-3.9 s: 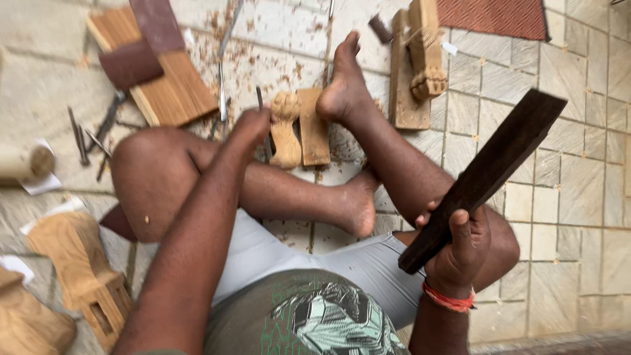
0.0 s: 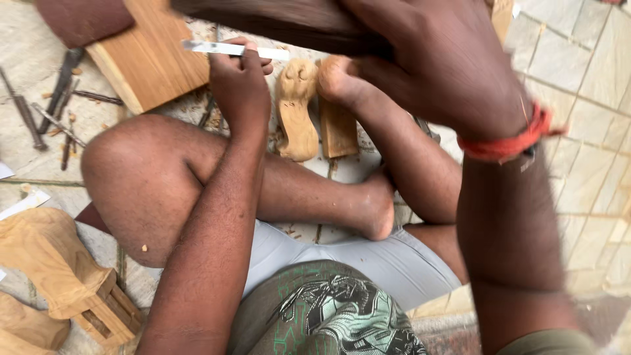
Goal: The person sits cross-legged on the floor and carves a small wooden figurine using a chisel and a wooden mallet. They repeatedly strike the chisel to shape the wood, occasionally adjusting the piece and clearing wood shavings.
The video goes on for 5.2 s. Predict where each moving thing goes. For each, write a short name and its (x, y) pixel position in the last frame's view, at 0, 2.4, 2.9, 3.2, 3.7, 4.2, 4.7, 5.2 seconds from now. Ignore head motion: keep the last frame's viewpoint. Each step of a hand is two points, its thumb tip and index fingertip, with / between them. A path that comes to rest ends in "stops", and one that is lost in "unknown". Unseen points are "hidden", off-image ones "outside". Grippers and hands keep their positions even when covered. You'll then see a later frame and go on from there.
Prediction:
dark wooden mallet stick: (291, 24) hidden hidden hidden (441, 84) (450, 91) (373, 38) (408, 67)
flat steel chisel: (237, 49) (260, 42) (255, 33) (263, 37) (294, 18) (306, 27) (310, 31) (305, 10)
left hand: (247, 41)/(244, 40) (269, 42)/(257, 37) (263, 44)/(258, 35) (274, 37)/(265, 28) (302, 37)/(303, 20) (303, 46)/(308, 34) (305, 47)/(311, 31) (312, 15)/outside

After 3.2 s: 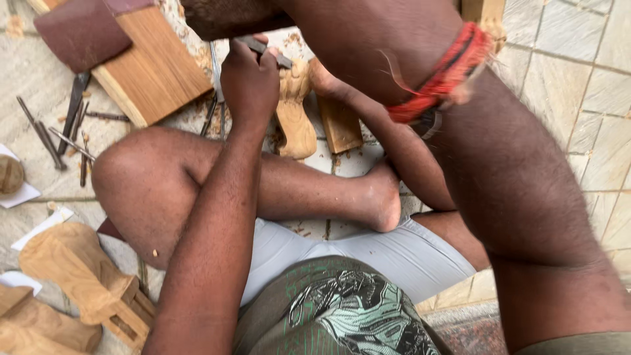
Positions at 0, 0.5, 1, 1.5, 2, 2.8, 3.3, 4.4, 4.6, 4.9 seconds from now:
dark wooden mallet stick: hidden (432, 72) (443, 78) (354, 34) (397, 58) (444, 48) (448, 48) (474, 136) (476, 139) (470, 152)
flat steel chisel: (258, 47) (288, 25) (304, 33) (304, 35) (300, 16) (323, 34) (324, 33) (299, 47) (257, 47) (256, 89)
left hand: (269, 46)/(259, 39) (294, 42)/(293, 26) (296, 51)/(300, 38) (298, 51)/(303, 36) (302, 20)/(299, 4) (318, 37)/(317, 33) (321, 35)/(317, 34) (297, 45)/(301, 35) (255, 61)/(246, 59) (240, 96)/(233, 94)

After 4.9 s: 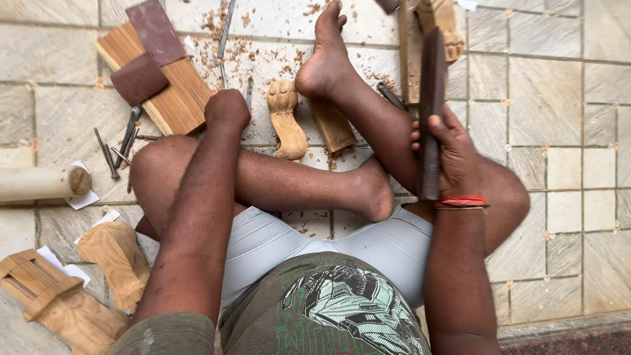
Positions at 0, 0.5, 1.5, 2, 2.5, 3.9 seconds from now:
dark wooden mallet stick: (431, 113) (437, 99) (409, 74) (400, 77) (386, 84) (366, 59)
small carved wooden paw figurine: (285, 118) (292, 104) (285, 114) stops
thin dark carving chisel: hidden hidden hidden hidden (273, 46) (260, 79)
left hand: (242, 110)/(237, 110) (313, 135)/(269, 104) (219, 108)/(208, 103) (230, 109)/(221, 106) (279, 60)/(270, 56) (233, 60)/(225, 66)
right hand: (432, 119)/(430, 100) (441, 123)/(427, 110) (409, 88)/(400, 72) (400, 92)/(395, 74) (385, 96)/(386, 77) (360, 70)/(359, 56)

